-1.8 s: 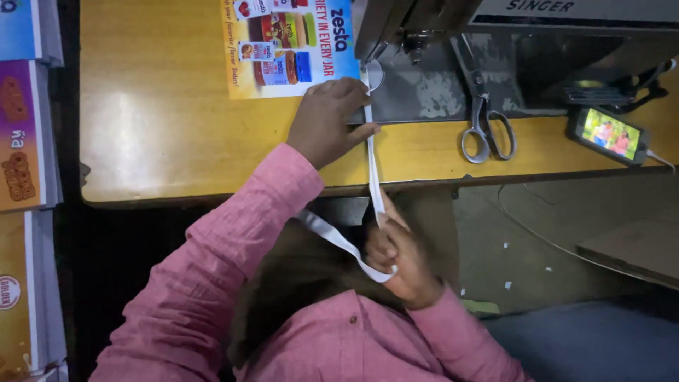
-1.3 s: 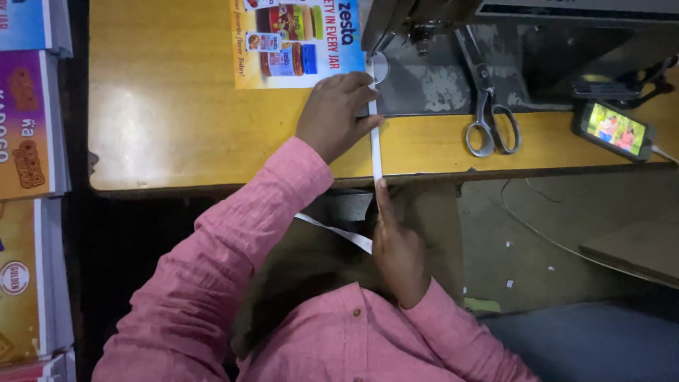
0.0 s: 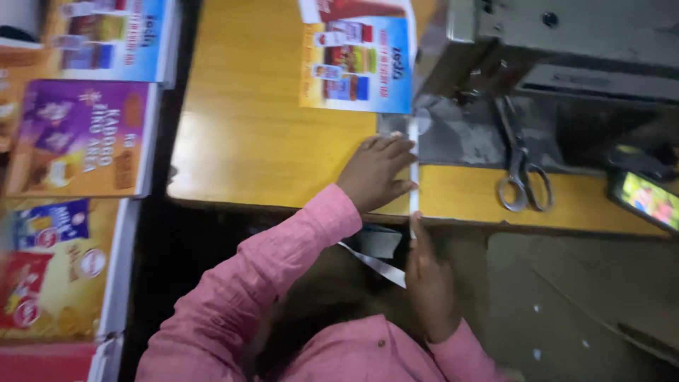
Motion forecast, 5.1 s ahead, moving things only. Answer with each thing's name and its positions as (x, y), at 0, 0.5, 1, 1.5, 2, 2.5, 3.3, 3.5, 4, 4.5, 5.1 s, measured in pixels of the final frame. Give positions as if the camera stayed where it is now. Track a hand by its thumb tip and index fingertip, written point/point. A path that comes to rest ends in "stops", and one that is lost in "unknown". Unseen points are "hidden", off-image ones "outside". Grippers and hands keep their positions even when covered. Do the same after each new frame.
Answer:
white ribbon tape: (414, 202) (418, 202) (415, 203) (415, 208) (415, 159) (418, 213) (418, 212) (417, 210) (417, 208) (415, 193) (416, 152)
purple and orange Kadogo flyer: (80, 138) (80, 138) (83, 138) (197, 135) (346, 187) (350, 177) (354, 171) (355, 170) (355, 157) (357, 128) (358, 87)
left hand: (411, 183)/(410, 156) (169, 83)/(129, 78) (143, 151)/(142, 140) (241, 136)/(244, 123) (416, 178)/(408, 173) (408, 188)/(409, 170) (414, 177)/(423, 160) (423, 191)/(421, 167) (424, 196)/(421, 162) (417, 197)/(417, 185) (413, 157)/(412, 151)
right hand: (413, 250)/(414, 219) (414, 252)/(416, 221) (416, 252)/(418, 223) (414, 251)/(416, 222) (425, 246)/(422, 223) (418, 248)/(420, 218) (415, 248)/(420, 211) (415, 254)/(416, 215) (417, 250)/(413, 214) (418, 225)/(412, 196) (417, 179)/(413, 164)

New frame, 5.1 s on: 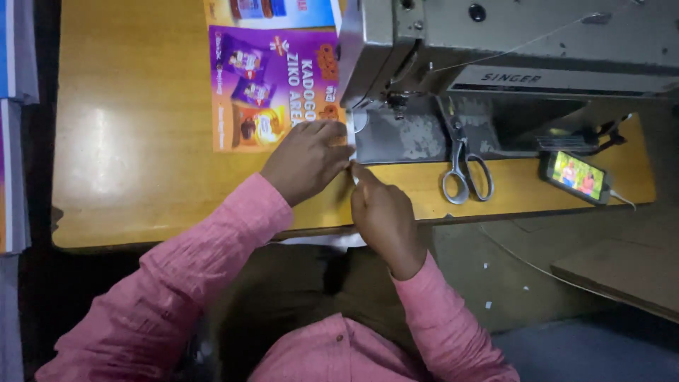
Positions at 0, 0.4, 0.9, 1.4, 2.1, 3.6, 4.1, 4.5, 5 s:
white ribbon tape: (352, 157) (352, 150) (360, 218) (360, 219) (358, 220) (356, 220) (356, 223) (359, 223) (365, 247)
purple and orange Kadogo flyer: (276, 89) (275, 79) (278, 76) (277, 80) (279, 69) stops
golden biscuits flyer: outside outside outside outside outside outside outside outside (285, 193)
left hand: (350, 164)/(348, 156) (346, 150)/(350, 135) (353, 162)/(351, 155) (371, 168)/(354, 148) (368, 216)/(358, 186) (45, 224)/outside (40, 313)/outside outside (349, 188)/(342, 191)
right hand: (356, 188)/(351, 169) (358, 171)/(351, 152) (366, 240)/(361, 206) (366, 259)/(366, 224) (365, 268)/(359, 230) (364, 268)/(361, 236) (362, 270)/(360, 239) (367, 269)/(364, 236) (372, 261)/(368, 230)

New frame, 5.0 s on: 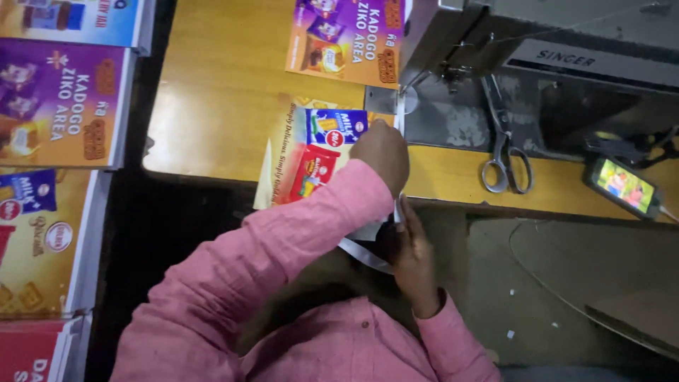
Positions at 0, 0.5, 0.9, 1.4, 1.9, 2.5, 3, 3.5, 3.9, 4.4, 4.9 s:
white ribbon tape: (399, 207) (398, 194) (398, 191) (398, 187) (398, 184) (398, 157) (397, 127) (399, 114) (397, 170) (396, 196) (395, 191)
golden biscuits flyer: (327, 161) (337, 151) (337, 143) (339, 142) (339, 125) (342, 89) (341, 61) (340, 51) (340, 55) (342, 60) (343, 63)
left hand: (389, 157)/(382, 160) (387, 167)/(388, 139) (388, 157)/(393, 131) (407, 182)/(403, 147) (403, 170)/(402, 140) (388, 158)/(396, 152) (390, 133)/(391, 125) (392, 124)/(395, 109) (397, 134)/(396, 128) (407, 147)/(403, 125) (408, 143)/(401, 126)
right hand: (404, 220)/(403, 192) (400, 226)/(403, 194) (400, 226)/(402, 197) (393, 226)/(391, 191) (396, 214)/(397, 180) (402, 182)/(396, 158) (401, 151)/(394, 136) (402, 135)/(397, 123) (400, 197)/(394, 170) (402, 221)/(398, 195) (392, 232)/(398, 201)

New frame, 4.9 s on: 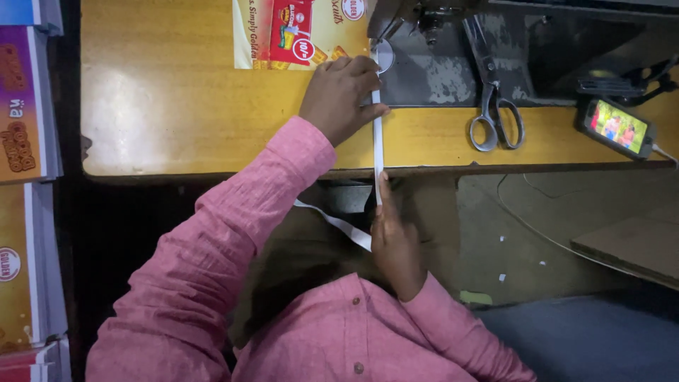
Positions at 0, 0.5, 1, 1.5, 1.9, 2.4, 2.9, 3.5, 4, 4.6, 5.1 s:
golden biscuits flyer: (302, 23) (301, 8) stops
red soy sauce flyer: outside outside outside outside outside outside (135, 189) (315, 137) stops
left hand: (387, 111)/(377, 93) (390, 171)/(381, 133) (389, 153)/(379, 117) (270, 189)/(249, 140) (92, 380)/outside outside (229, 140)/(220, 120) (345, 221)/(360, 157) (378, 184)/(363, 151) (377, 156)/(373, 130) (381, 146)/(387, 117)
right hand: (380, 212)/(382, 178) (376, 214)/(374, 175) (379, 206)/(375, 166) (379, 211)/(373, 182) (378, 214)/(379, 181) (381, 212)/(382, 179) (387, 213)/(386, 178) (388, 206)/(385, 173) (389, 209)/(389, 175) (386, 210)/(387, 176) (381, 216)/(382, 175)

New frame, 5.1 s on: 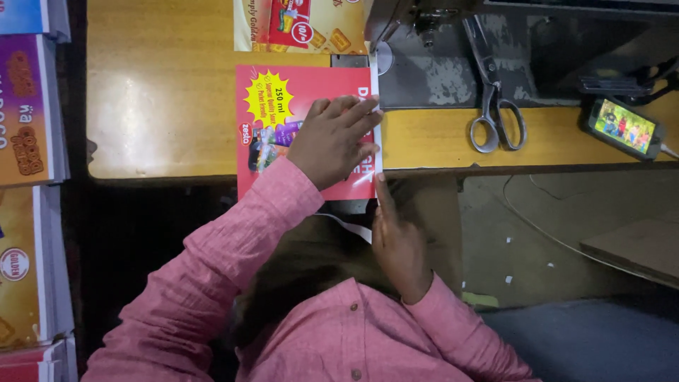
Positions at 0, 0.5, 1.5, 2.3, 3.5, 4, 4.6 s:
white ribbon tape: (379, 168) (379, 163) (374, 116) (375, 101) (378, 164) (377, 158) (376, 155)
red soy sauce flyer: (304, 134) (306, 117) (301, 53) (300, 18) outside outside outside
left hand: (377, 144)/(383, 116) (383, 146)/(378, 109) (369, 126)/(374, 115) (369, 94)/(372, 79) (387, 156)/(377, 125) (366, 106)/(358, 57) (374, 122)/(366, 73)
right hand: (377, 214)/(378, 173) (380, 212)/(377, 173) (377, 150)/(372, 124) (380, 131)/(374, 114) (379, 207)/(374, 170) stops

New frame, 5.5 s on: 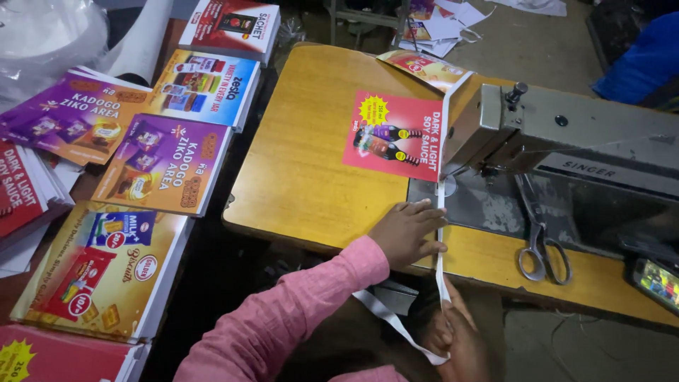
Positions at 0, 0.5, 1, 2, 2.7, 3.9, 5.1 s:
white ribbon tape: (439, 267) (436, 268) (438, 261) (440, 241) (442, 208) (439, 252) (441, 234)
left hand: (444, 251)/(447, 223) (445, 248)/(445, 224) (442, 271)/(441, 247) (438, 249)/(438, 241) (436, 216)/(443, 210) (442, 262)/(439, 240) (478, 242)/(583, 312)
right hand: (442, 303)/(439, 276) (435, 304)/(441, 276) (434, 310)/(437, 281) (438, 277)/(438, 248) (442, 236)/(439, 223) (436, 296)/(438, 270) (444, 263)/(442, 243)

